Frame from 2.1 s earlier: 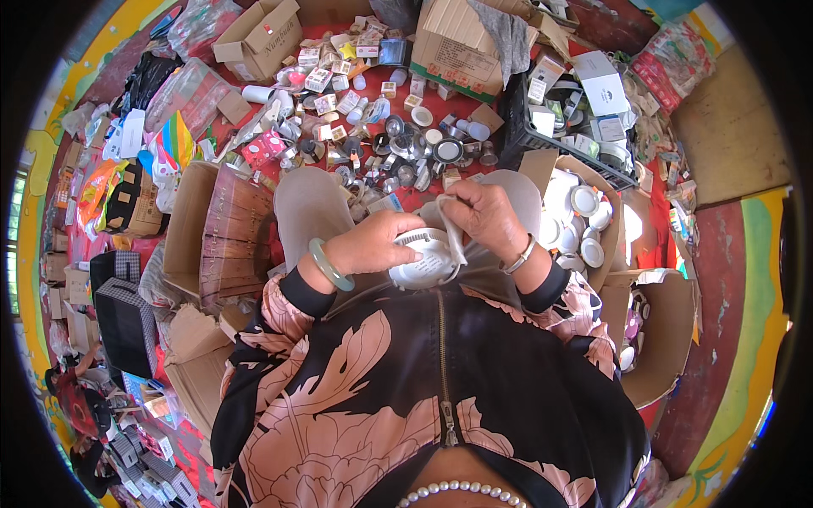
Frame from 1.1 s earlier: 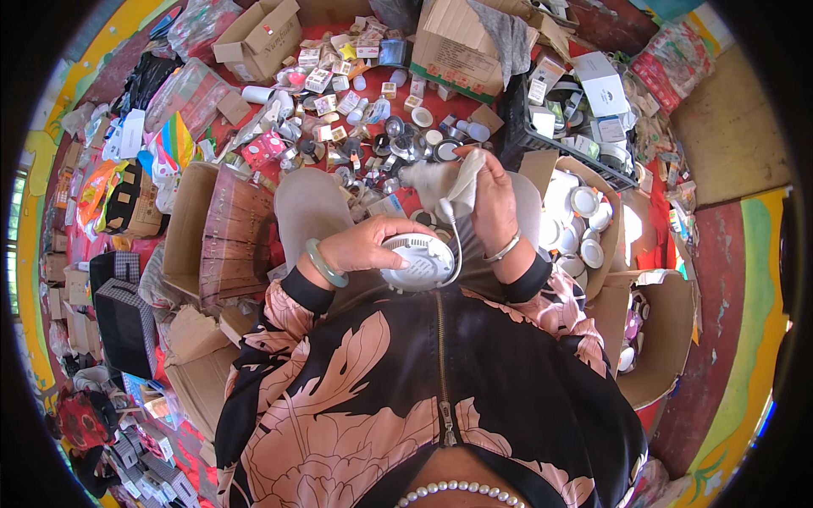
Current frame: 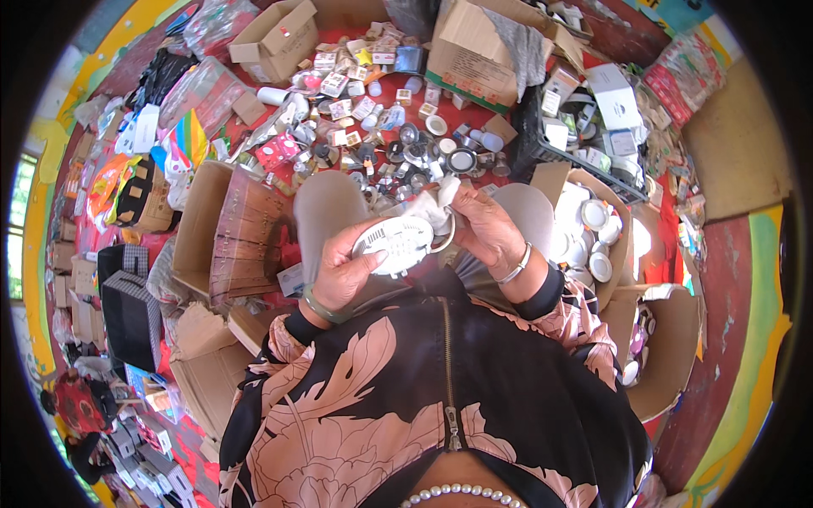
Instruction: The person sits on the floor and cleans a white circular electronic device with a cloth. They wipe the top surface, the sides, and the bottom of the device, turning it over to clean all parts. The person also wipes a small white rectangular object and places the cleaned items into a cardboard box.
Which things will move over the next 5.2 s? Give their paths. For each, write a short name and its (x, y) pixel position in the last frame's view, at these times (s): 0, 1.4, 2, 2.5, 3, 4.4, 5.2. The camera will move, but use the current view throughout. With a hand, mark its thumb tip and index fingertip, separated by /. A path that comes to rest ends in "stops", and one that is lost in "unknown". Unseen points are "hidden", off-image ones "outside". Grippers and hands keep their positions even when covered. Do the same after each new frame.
white round device with short cable: (395, 245) (358, 238) (353, 239) (355, 239) (359, 238) (354, 257) (365, 252)
small white cleaning cloth: (434, 203) (371, 220) (365, 225) (364, 225) (382, 214) (385, 187) (395, 175)
left hand: (384, 256)/(390, 221) (317, 229)/(318, 222) (301, 237)/(307, 222) (299, 238)/(302, 227) (300, 241)/(299, 231) (361, 243)/(363, 215) (385, 215)/(388, 215)
right hand: (449, 189)/(429, 188) (375, 220)/(370, 212) (370, 224)/(369, 223) (370, 222)/(364, 219) (389, 206)/(374, 203) (386, 183)/(379, 169) (399, 163)/(393, 154)

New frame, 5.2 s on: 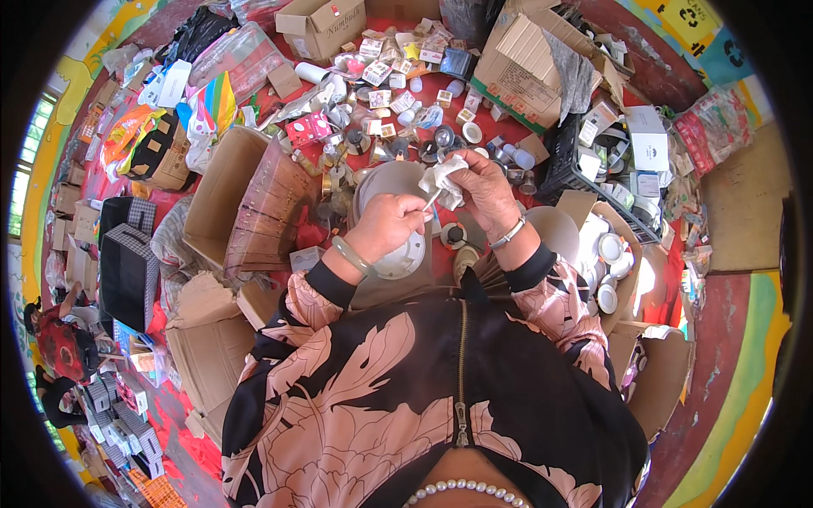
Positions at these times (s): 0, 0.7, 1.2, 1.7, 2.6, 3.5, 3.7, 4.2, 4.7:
small white cleaning cloth: (443, 179) (455, 172) (451, 173) (497, 151) (463, 180) (430, 209) (412, 233) (395, 235) (374, 215)
left hand: (425, 217)/(427, 216) (443, 198)/(448, 198) (447, 198)/(446, 198) (445, 199)/(448, 197) (418, 175)/(418, 180) (406, 174)/(401, 178) (403, 179)/(401, 182) (361, 181)/(360, 179) (350, 185)/(355, 179)
right hand: (451, 168)/(445, 158) (470, 160)/(456, 150) (459, 176)/(453, 154) (506, 134)/(498, 140) (474, 192)/(471, 157) (439, 191)/(430, 184) (404, 205)/(399, 196) (408, 223)/(398, 210) (363, 199)/(358, 191)

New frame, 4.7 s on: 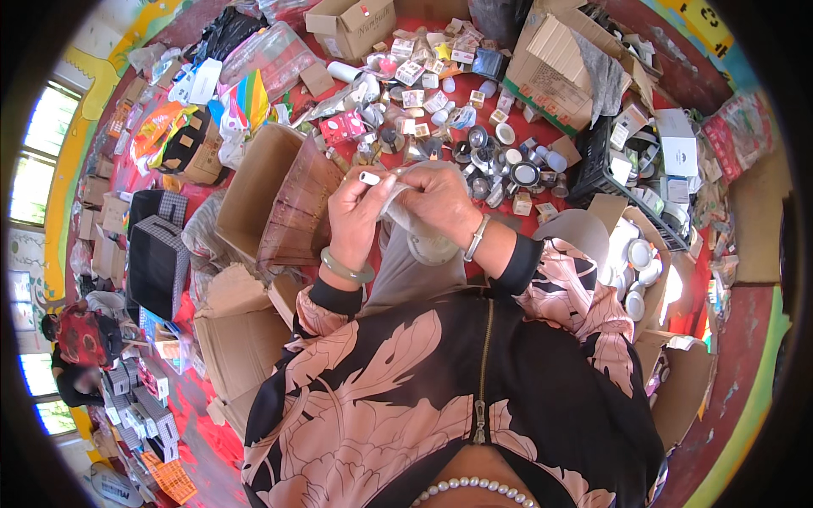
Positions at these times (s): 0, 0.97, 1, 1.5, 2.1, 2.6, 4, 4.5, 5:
white round device with short cable: (433, 237) (433, 242) (433, 242) (424, 241) (418, 238) (426, 221) (436, 182) (462, 185) (470, 187)
small white cleaning cloth: (409, 213) (397, 219) (397, 219) (415, 233) (436, 219) (420, 227) (525, 200) (457, 202) (485, 229)
left hand: (387, 182)/(392, 177) (368, 185)/(391, 174) (367, 186)/(390, 174) (333, 182)/(354, 176) (404, 241)/(400, 214) (412, 232)/(417, 200) (408, 190)/(411, 162) (431, 188)/(442, 171) (443, 205)/(442, 167)
right hand: (399, 197)/(394, 189) (387, 205)/(374, 192) (381, 205)/(369, 194) (434, 223)/(416, 209) (453, 240)/(439, 225) (432, 242)/(424, 232) (532, 194)/(520, 181) (472, 237)/(459, 218) (504, 208)/(507, 200)

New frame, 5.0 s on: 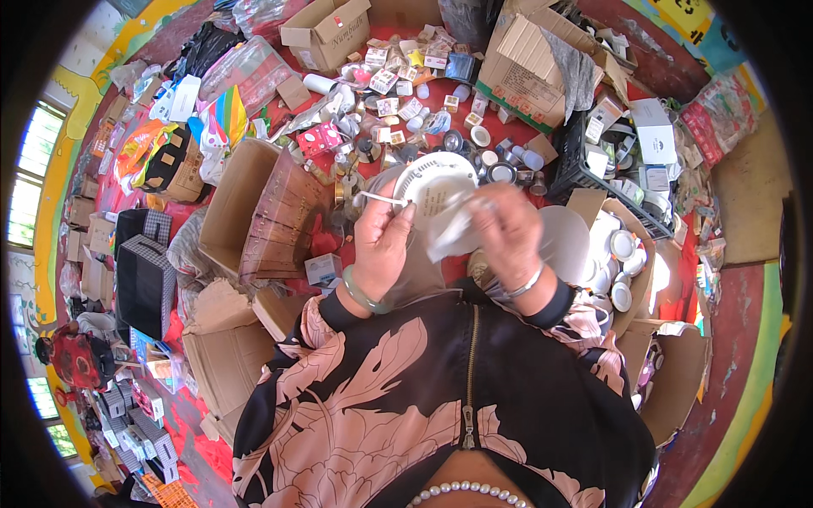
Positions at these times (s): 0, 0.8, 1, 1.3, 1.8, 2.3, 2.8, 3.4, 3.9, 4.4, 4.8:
white round device with short cable: (436, 189) (456, 222) (459, 242) (458, 268) (422, 276) (426, 283) (429, 283) (423, 284) (426, 289) (426, 291) (411, 284)
small white cleaning cloth: (452, 229) (474, 198) (470, 213) (467, 224) (425, 238) (425, 228) (436, 244) (486, 231) (461, 237) (479, 249) (524, 196)
left hand: (411, 210)/(407, 172) (442, 231)/(450, 192) (446, 238)/(454, 199) (456, 239)/(459, 230) (434, 248)/(443, 242) (437, 257)/(450, 252) (444, 265)/(450, 262) (437, 259)/(446, 258) (451, 261)/(452, 273) (450, 265)/(450, 273) (417, 241)/(427, 261)
right hand: (469, 207)/(472, 198) (485, 193)/(482, 173) (481, 198)/(479, 180) (474, 212)/(467, 193) (459, 246)/(430, 212) (449, 245)/(443, 215) (472, 256)/(457, 235) (513, 239)/(510, 228) (491, 246)/(492, 232) (502, 255)/(504, 244) (542, 199)/(528, 187)

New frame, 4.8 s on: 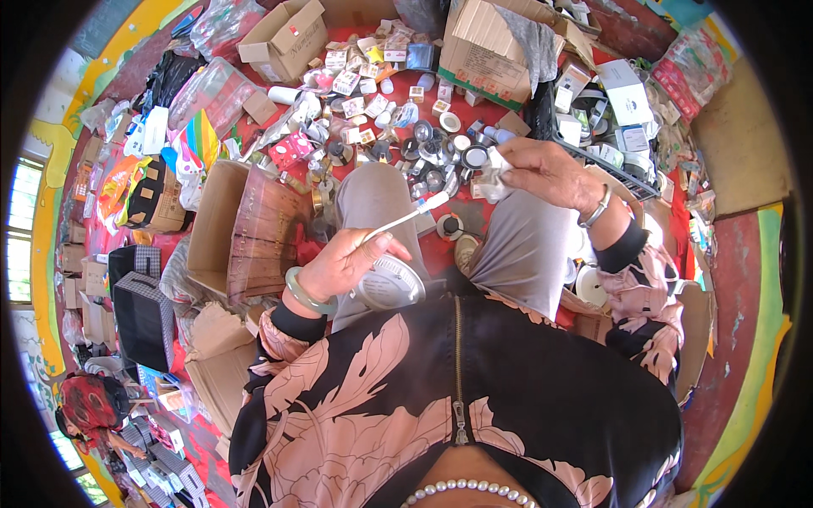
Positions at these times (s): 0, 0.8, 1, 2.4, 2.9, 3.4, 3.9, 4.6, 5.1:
white round device with short cable: (387, 281) (386, 278) (393, 279) (380, 283) (380, 224) (404, 207) (401, 197) (398, 192) (386, 170)
small white cleaning cloth: (492, 177) (509, 158) (452, 157) (483, 172) (464, 174) (394, 175) (377, 190) (432, 192) (447, 138)
left hand: (386, 237)/(402, 255) (388, 230)/(400, 253) (400, 228)/(408, 250) (375, 233)/(388, 254) (340, 185)/(368, 183) (371, 173)/(386, 158) (376, 169)/(390, 162) (362, 166)/(386, 156) (344, 155)/(363, 144)
right hand: (511, 176)/(495, 166) (500, 135)/(485, 142) (464, 136)/(434, 145) (504, 182)/(494, 173) (472, 185)/(462, 170) (417, 194)/(407, 180) (407, 204)/(398, 199) (456, 195)/(446, 196) (480, 154)/(463, 140)

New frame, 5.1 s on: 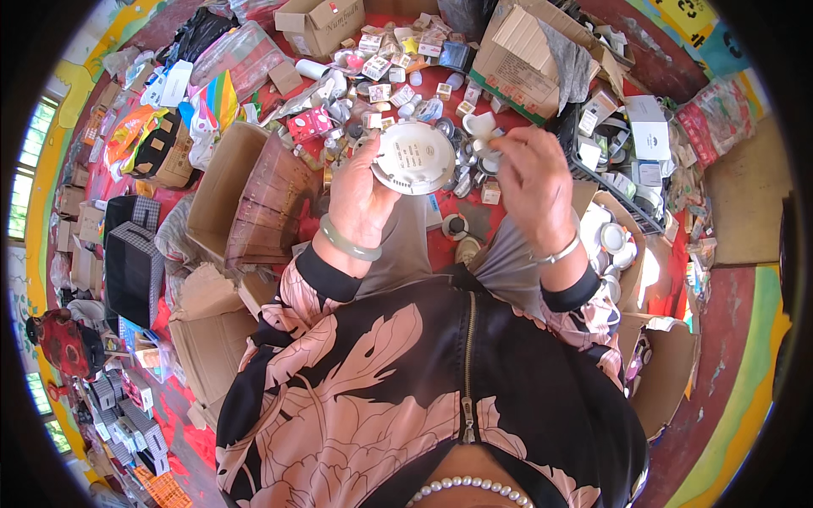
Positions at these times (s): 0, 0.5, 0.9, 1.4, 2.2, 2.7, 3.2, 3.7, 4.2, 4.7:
white round device with short cable: (413, 157) (408, 151) (420, 153) (410, 146) (456, 208) (467, 213) (478, 165) (467, 183) (464, 216) (455, 226)
small white cleaning cloth: (483, 137) (450, 179) (466, 128) (493, 172) (502, 208) (498, 194) (522, 188) (510, 197) (486, 218) (476, 227)
left hand: (374, 135)/(395, 127) (369, 132)/(385, 121) (376, 131)/(397, 121) (363, 138)/(379, 107) (444, 220)/(463, 170) (441, 215)/(485, 174) (458, 206)/(437, 139) (447, 194)/(449, 173) (452, 221)/(460, 202) (454, 192)/(462, 189)
right hand: (511, 158)/(498, 142) (469, 197)/(455, 173) (484, 170)/(472, 144) (507, 179)/(499, 154) (505, 206)/(497, 186) (503, 197)/(500, 182) (526, 180)/(523, 167) (509, 193)/(503, 180) (495, 216)/(483, 197) (487, 224)/(480, 210)

